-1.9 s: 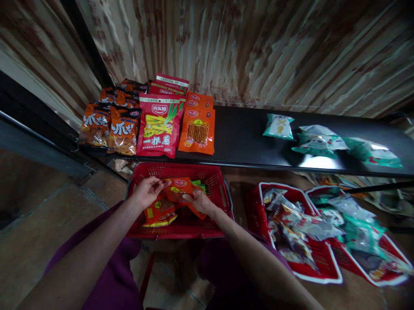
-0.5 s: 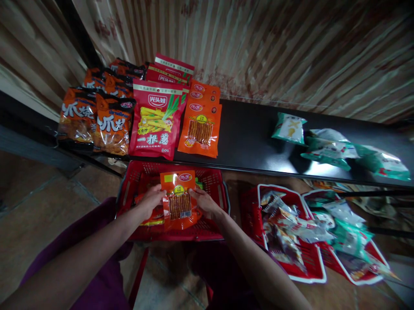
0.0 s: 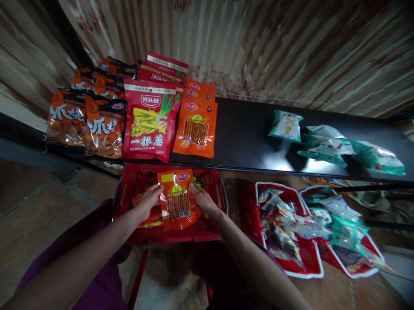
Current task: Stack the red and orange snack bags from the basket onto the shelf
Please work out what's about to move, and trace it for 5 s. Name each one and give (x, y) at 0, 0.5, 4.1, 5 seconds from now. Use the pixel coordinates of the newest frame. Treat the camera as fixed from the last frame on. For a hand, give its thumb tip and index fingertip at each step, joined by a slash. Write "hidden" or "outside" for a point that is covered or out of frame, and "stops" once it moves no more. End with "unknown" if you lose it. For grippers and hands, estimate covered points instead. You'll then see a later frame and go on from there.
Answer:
orange spicy-strip snack packet: (178, 199) (181, 202) (164, 200) (173, 192)
left hand: (166, 187)/(166, 185) (171, 194)/(170, 192) (146, 182)/(146, 181) (163, 197)/(163, 194)

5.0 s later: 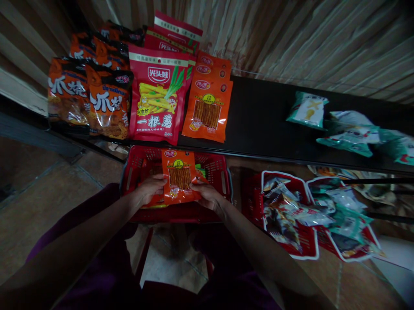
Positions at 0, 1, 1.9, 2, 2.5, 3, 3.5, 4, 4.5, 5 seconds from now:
orange spicy-strip snack packet: (180, 177) (184, 188) (176, 174) (176, 174) (183, 175) (187, 177) (189, 188) (198, 187) (200, 179) (209, 166)
right hand: (187, 186)/(188, 183) (203, 168)/(202, 170) (190, 191)/(189, 185) (190, 192)/(188, 183) (196, 194)/(192, 180) (199, 194)/(199, 187) (197, 208)/(197, 202) (209, 210)/(207, 208) (212, 203)/(208, 201) (223, 191)/(215, 184)

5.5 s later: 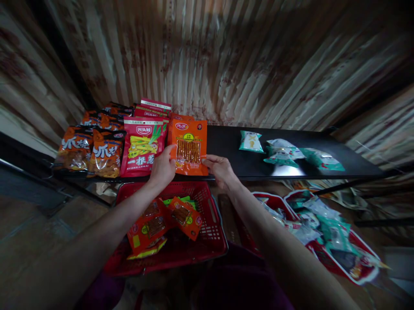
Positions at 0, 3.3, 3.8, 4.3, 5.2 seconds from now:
orange spicy-strip snack packet: (185, 217) (166, 230) (166, 229) (167, 228) (172, 217)
left hand: (172, 160)/(173, 145) (164, 220)/(161, 215) unknown

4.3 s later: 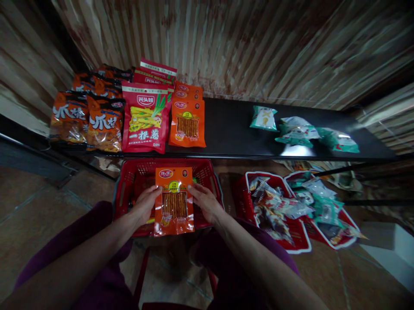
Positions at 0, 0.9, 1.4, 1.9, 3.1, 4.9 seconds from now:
orange spicy-strip snack packet: (174, 201) (178, 195) (180, 191) (176, 188) (174, 183) (172, 183)
left hand: (166, 186)/(165, 186) (165, 181)/(164, 181) (168, 187)/(165, 187) (163, 186)/(159, 185) (161, 182)/(161, 179) (173, 194)/(165, 176)
right hand: (188, 187)/(189, 186) (188, 179)/(190, 181) (190, 178)/(193, 179) (188, 187)/(191, 185) (190, 199)/(186, 186) (183, 197)/(177, 190)

